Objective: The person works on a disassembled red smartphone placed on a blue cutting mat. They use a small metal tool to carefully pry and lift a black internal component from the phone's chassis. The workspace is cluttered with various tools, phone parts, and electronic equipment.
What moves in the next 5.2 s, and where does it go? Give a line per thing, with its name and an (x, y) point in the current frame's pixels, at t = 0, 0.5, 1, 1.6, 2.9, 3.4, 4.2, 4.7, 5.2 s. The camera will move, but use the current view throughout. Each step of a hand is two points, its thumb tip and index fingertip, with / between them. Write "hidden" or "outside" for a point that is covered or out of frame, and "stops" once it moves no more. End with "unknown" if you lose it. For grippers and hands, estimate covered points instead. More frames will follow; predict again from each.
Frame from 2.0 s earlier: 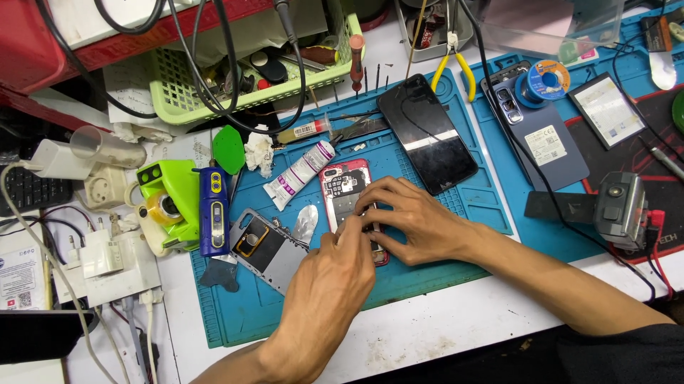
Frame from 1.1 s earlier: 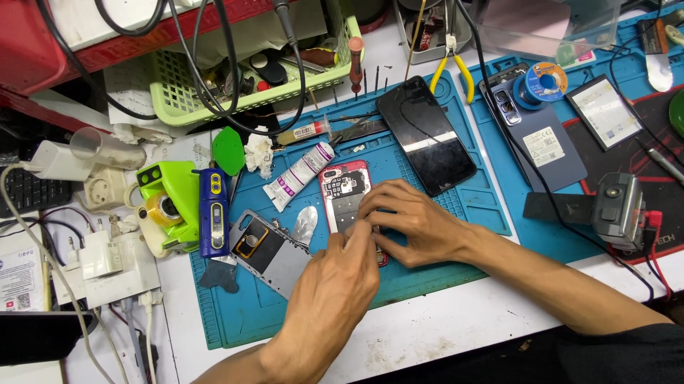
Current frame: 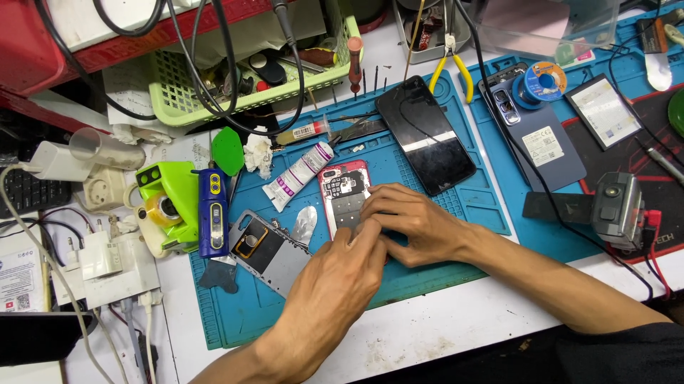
left hand: (350, 256)/(364, 255) (316, 261)/(345, 234) (318, 257)/(351, 235) (309, 262)/(333, 242) (313, 245)/(329, 225) (341, 239)/(323, 241) (335, 269)/(355, 257) (347, 266)/(362, 253) (340, 261)/(363, 241)
right hand: (371, 235)/(363, 229) (365, 251)/(359, 233) (364, 240)/(362, 231) (366, 232)/(362, 226) (371, 221)/(367, 215) (373, 219)/(369, 211) (374, 199)/(372, 202) (384, 188)/(385, 210) (384, 191)/(385, 210)

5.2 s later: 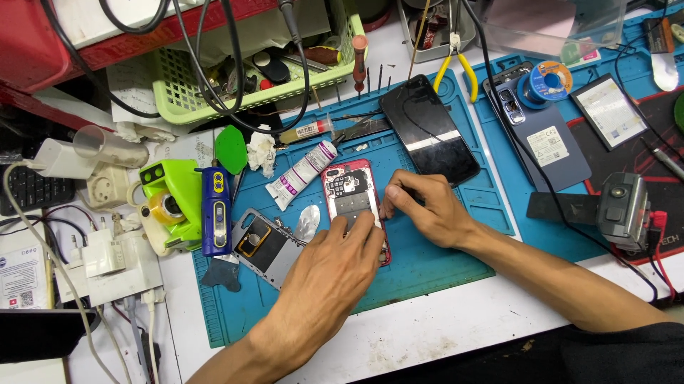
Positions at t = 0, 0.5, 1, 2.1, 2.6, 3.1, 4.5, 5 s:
left hand: (342, 260)/(367, 240) (357, 260)/(375, 254) (362, 255)/(371, 238) (368, 255)/(374, 254) (375, 259)/(376, 257) (379, 261)/(382, 263) (361, 256)/(366, 247) (365, 254)/(369, 248)
right hand: (387, 190)/(388, 209) (385, 191)/(387, 211) (384, 192)/(387, 212) (380, 197)/(384, 214) stops

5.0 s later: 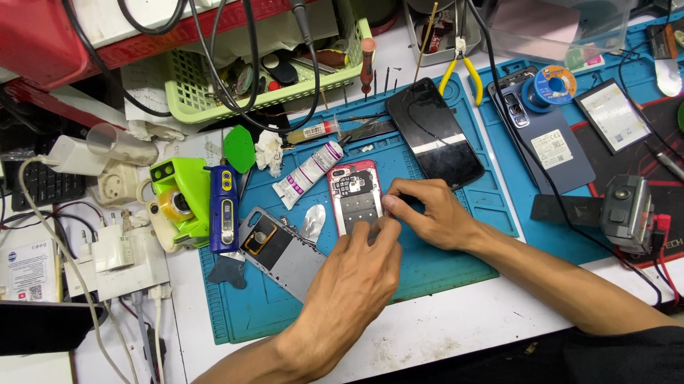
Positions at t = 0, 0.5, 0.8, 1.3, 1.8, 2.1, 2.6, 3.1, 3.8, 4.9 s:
left hand: (370, 251)/(375, 246) (383, 253)/(388, 256) (366, 248)/(379, 248) (325, 248)/(364, 208) (322, 244)/(360, 212) (324, 239)/(360, 209) (315, 241)/(346, 210) (316, 240)/(345, 209) (317, 239)/(347, 205) (322, 241)/(348, 207)
right hand: (385, 199)/(389, 213) (385, 200)/(389, 215) (386, 201)/(388, 215) (381, 219)/(371, 215) (373, 231)/(371, 215) (377, 222)/(370, 214) (388, 200)/(380, 199) (388, 195)/(381, 195) (388, 195)/(384, 192) (384, 202)/(378, 200)

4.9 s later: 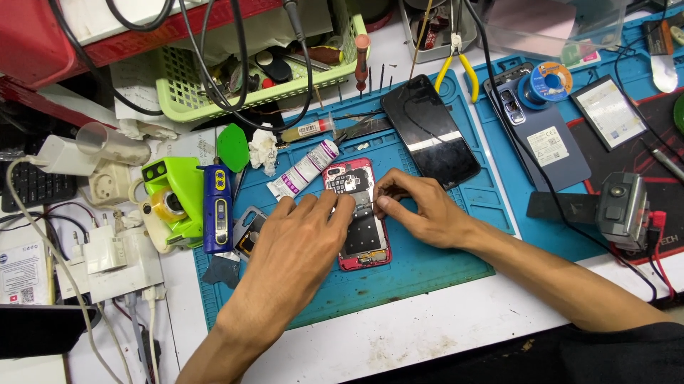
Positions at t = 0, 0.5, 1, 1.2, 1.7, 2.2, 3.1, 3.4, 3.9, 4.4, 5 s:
left hand: (318, 241)/(343, 207) (320, 230)/(346, 209) (313, 235)/(346, 206) (315, 237)/(346, 204) (335, 221)/(346, 228) (347, 270)/(368, 262) (398, 259)/(369, 241) (358, 253)/(371, 256) (416, 268)/(372, 247) (386, 261)/(389, 262) (388, 263)/(388, 263)

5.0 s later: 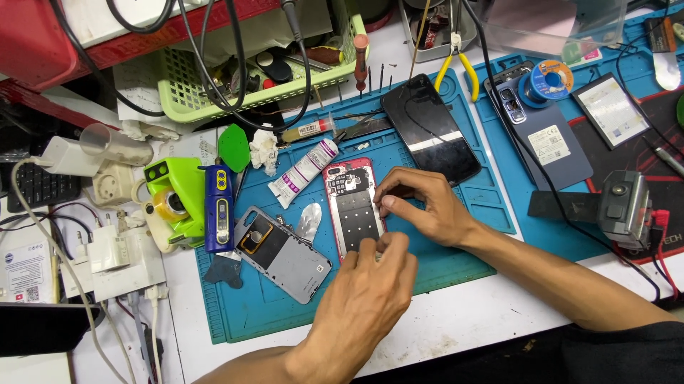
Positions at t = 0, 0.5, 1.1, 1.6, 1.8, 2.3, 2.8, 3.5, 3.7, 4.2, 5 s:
small metal screwdriver: hidden hidden hidden hidden hidden hidden hidden (341, 167) (344, 168) (338, 194) (340, 191)
left hand: (388, 262)/(387, 262) (413, 251)/(376, 253) (366, 248)/(370, 253) (381, 255)/(384, 247) (391, 255)/(398, 257) (391, 257)/(393, 262) (357, 250)/(367, 231) (333, 154)/(340, 153) (335, 155)/(342, 150) (329, 188)/(337, 188) (325, 183)/(330, 186)
right hand: (383, 199)/(376, 204) (382, 199)/(377, 206) (381, 199)/(377, 206) (382, 200)/(378, 206) (381, 200)/(379, 207) (380, 200)/(378, 208) (379, 203)/(372, 204) (381, 193)/(368, 182) (382, 192)/(373, 184) (380, 197)/(375, 193) (381, 197)/(376, 195)

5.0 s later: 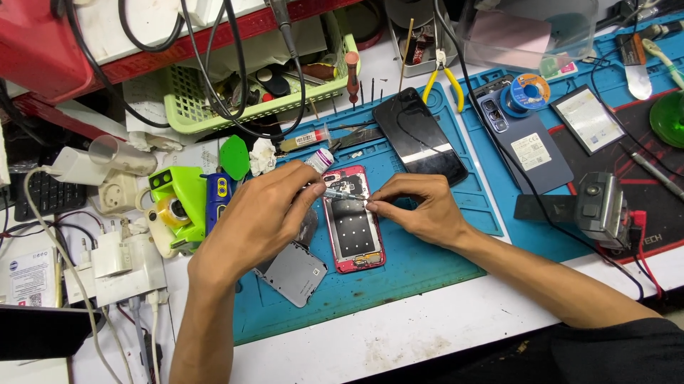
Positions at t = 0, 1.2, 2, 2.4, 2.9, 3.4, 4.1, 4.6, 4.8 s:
left hand: (320, 185)/(325, 189) (350, 173)/(346, 178) (362, 185)/(363, 169) (353, 189)/(354, 174) (368, 182)/(376, 173) (370, 172)/(359, 173) (364, 172)/(355, 171) (383, 183)/(387, 177) (346, 172)/(345, 169)
right hand: (373, 200)/(368, 198) (366, 209)/(367, 178) (364, 210)/(367, 180) (364, 210)/(368, 186) (366, 211)/(382, 201) (359, 221)/(371, 194) (362, 220)/(375, 198) (370, 223)/(381, 207) (360, 218)/(367, 191)

